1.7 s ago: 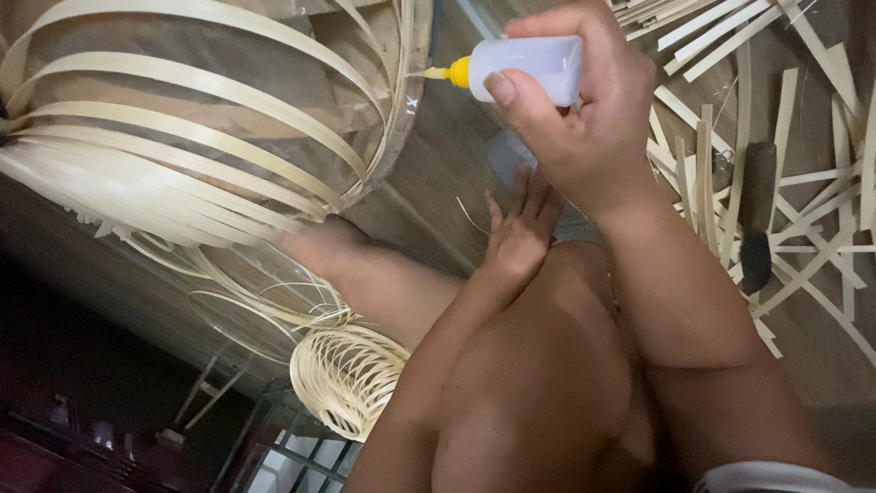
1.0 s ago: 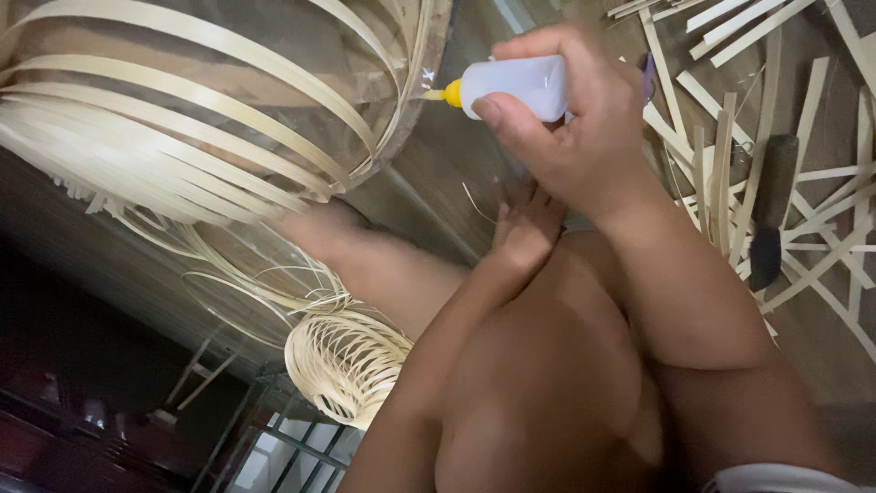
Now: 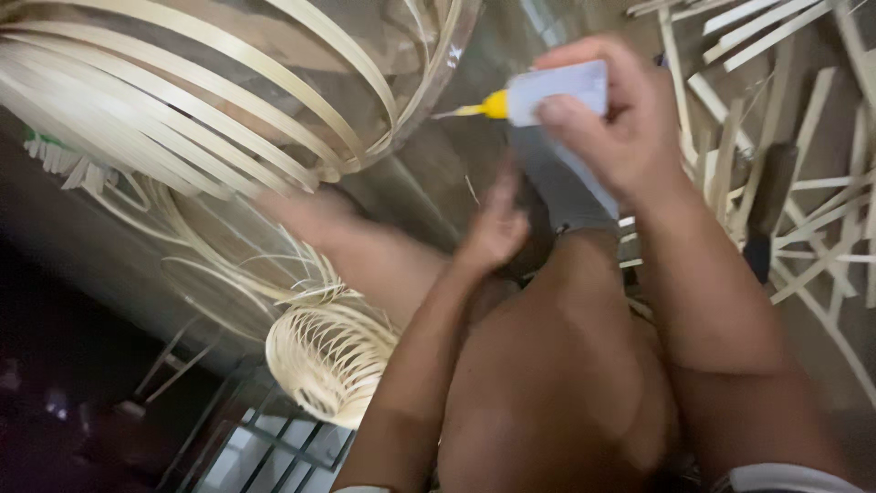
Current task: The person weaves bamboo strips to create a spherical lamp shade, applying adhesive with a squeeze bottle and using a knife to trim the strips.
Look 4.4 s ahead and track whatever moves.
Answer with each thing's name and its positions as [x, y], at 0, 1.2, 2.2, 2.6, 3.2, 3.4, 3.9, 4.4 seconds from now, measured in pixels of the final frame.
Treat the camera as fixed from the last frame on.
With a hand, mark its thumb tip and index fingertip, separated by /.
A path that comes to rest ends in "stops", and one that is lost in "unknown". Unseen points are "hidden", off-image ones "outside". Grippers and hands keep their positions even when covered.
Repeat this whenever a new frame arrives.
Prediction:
glue squeeze bottle with yellow nozzle: [550, 95] outside stops
bamboo lamp shade on round mold: [233, 62] [262, 35] [167, 60] stops
left hand: [521, 211]/[512, 164] [320, 188]/[318, 160] [422, 91]/outside [433, 60]/outside [424, 97]/[329, 8] [422, 122]/[350, 47] [416, 108]/[331, 29] [422, 138]/[357, 72]
right hand: [550, 110]/[553, 82] [485, 188]/[477, 127] outside outside outside outside outside [367, 3]/[398, 5]

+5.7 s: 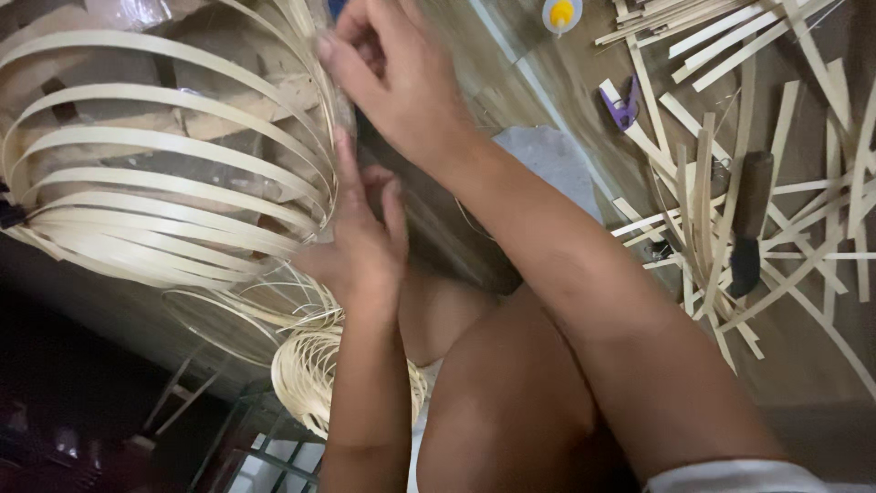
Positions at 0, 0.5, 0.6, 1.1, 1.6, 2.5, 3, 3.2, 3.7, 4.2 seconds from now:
left hand: [392, 183]/[333, 135] [394, 145]/[327, 91] [393, 146]/[327, 89] [395, 144]/[326, 84] [387, 186]/[326, 144] [380, 210]/[324, 171] [373, 202]/[320, 157] [376, 216]/[322, 174] [363, 221]/[324, 185] [352, 237]/[314, 210]
right hand: [322, 47]/[343, 45] [301, 21]/[315, 26] [305, 27]/[319, 30] [314, 20]/[329, 23] [322, 104]/[347, 92] [322, 119]/[339, 90] [320, 123]/[340, 114] [314, 138]/[343, 120] [317, 155]/[333, 141] [308, 202]/[340, 192]

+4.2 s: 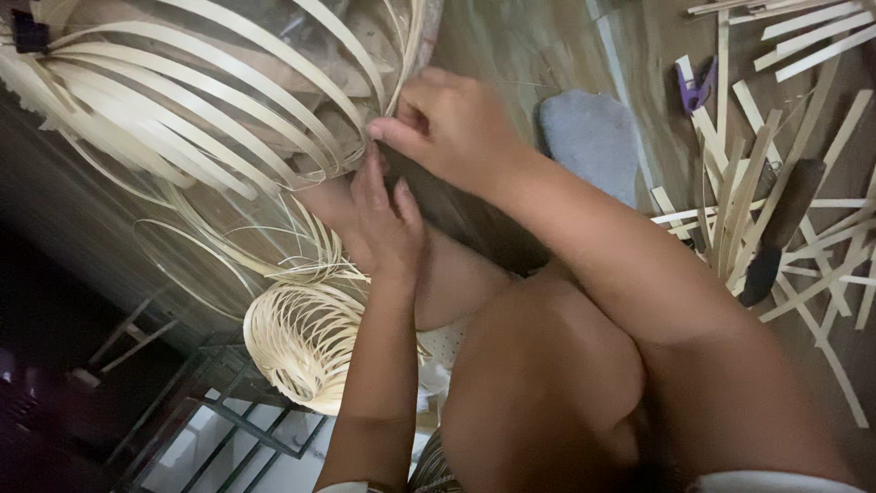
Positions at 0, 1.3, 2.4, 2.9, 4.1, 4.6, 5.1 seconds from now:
left hand: [401, 185]/[370, 147] [369, 204]/[350, 173] [409, 168]/[397, 120] [411, 174]/[403, 116] [415, 167]/[398, 121] stops
right hand: [383, 129]/[416, 126] [394, 169]/[354, 157] [650, 111]/[643, 100] [655, 81]/[673, 72] outside outside outside

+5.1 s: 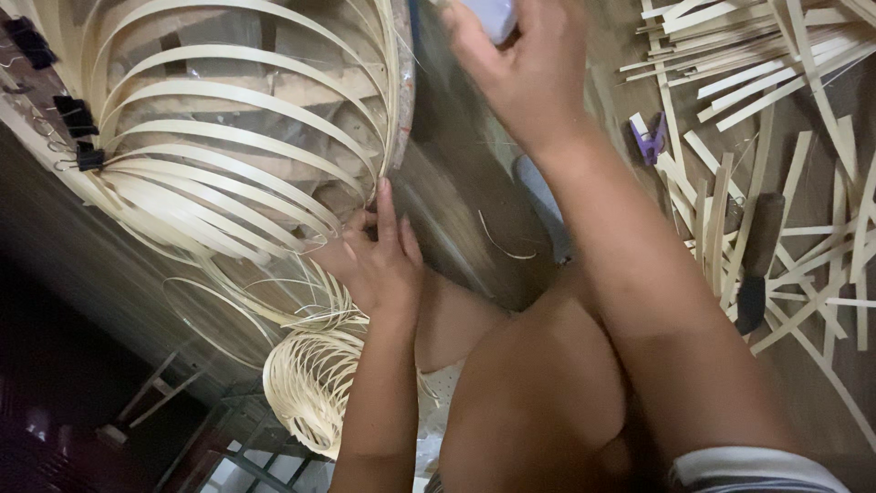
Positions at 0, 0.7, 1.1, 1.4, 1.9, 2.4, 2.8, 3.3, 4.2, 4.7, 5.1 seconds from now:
glue squeeze bottle with yellow nozzle: [485, 12] [475, 45] [483, 81] [481, 86] [483, 87] [480, 78] [477, 90] [482, 125] [476, 129] [474, 132] [474, 125]
right hand: [451, 13]/[480, 7] [468, 64]/[485, 25] [478, 100]/[492, 58] [470, 100]/[492, 64] [476, 105]/[494, 66] [475, 97]/[487, 62] [471, 108]/[485, 73] [469, 137]/[486, 96] [464, 145]/[478, 110] stops

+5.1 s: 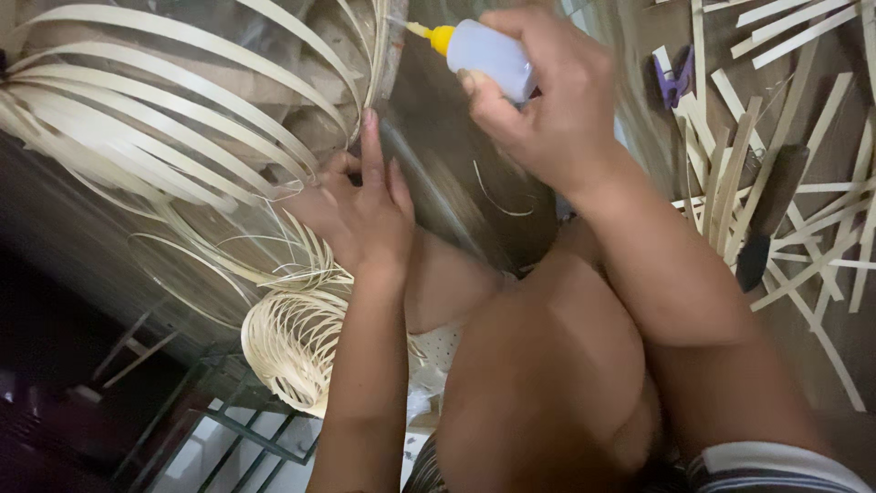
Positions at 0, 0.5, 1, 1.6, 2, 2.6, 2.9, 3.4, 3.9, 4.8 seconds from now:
glue squeeze bottle with yellow nozzle: [486, 58] [476, 82] [470, 95] [458, 99] [435, 124] [455, 116] [533, 82] [590, 30] [575, 34] [550, 42]
bamboo lamp shade on round mold: [185, 55] [185, 55] [185, 55] [185, 55] [185, 55] [185, 55] [189, 122] [172, 99] stops
left hand: [395, 168]/[368, 123] [393, 163]/[366, 117] [392, 161]/[366, 112] [386, 190]/[355, 154] [377, 197]/[348, 164] [317, 183]/[309, 158] [386, 138]/[383, 87] [447, 188]/[443, 162] [455, 195]/[451, 168] [411, 103]/[378, 31]
right hand: [480, 76]/[494, 35] [468, 97]/[481, 60] [461, 109]/[473, 72] [450, 117]/[459, 79] [430, 143]/[432, 100] [449, 142]/[454, 93] [522, 113]/[536, 71] [548, 32]/[568, 8] unknown

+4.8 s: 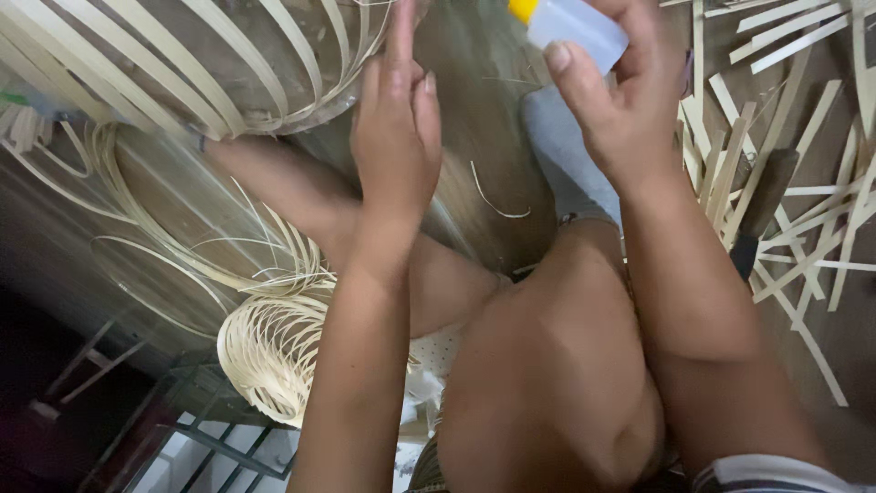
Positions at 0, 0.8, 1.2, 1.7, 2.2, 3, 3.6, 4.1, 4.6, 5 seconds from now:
glue squeeze bottle with yellow nozzle: [572, 30] [538, 34] [530, 35] [540, 47] [508, 54] [497, 59] [486, 85] [479, 87] [484, 85] [469, 82]
left hand: [423, 87]/[397, 8] [411, 88]/[394, 26] [395, 106]/[368, 47] [393, 96]/[383, 37] [382, 122]/[363, 69] [361, 131]/[348, 82] [373, 130]/[360, 73] [372, 132]/[350, 76] [358, 133]/[360, 70] [359, 130]/[359, 76]
right hand: [559, 51]/[576, 7] [530, 59]/[545, 10] [518, 53]/[539, 12] [530, 70]/[542, 26] [505, 78]/[512, 31] [493, 80]/[505, 35] [480, 105]/[490, 63] [478, 110]/[483, 67] [488, 110]/[486, 67] [474, 107]/[471, 58]

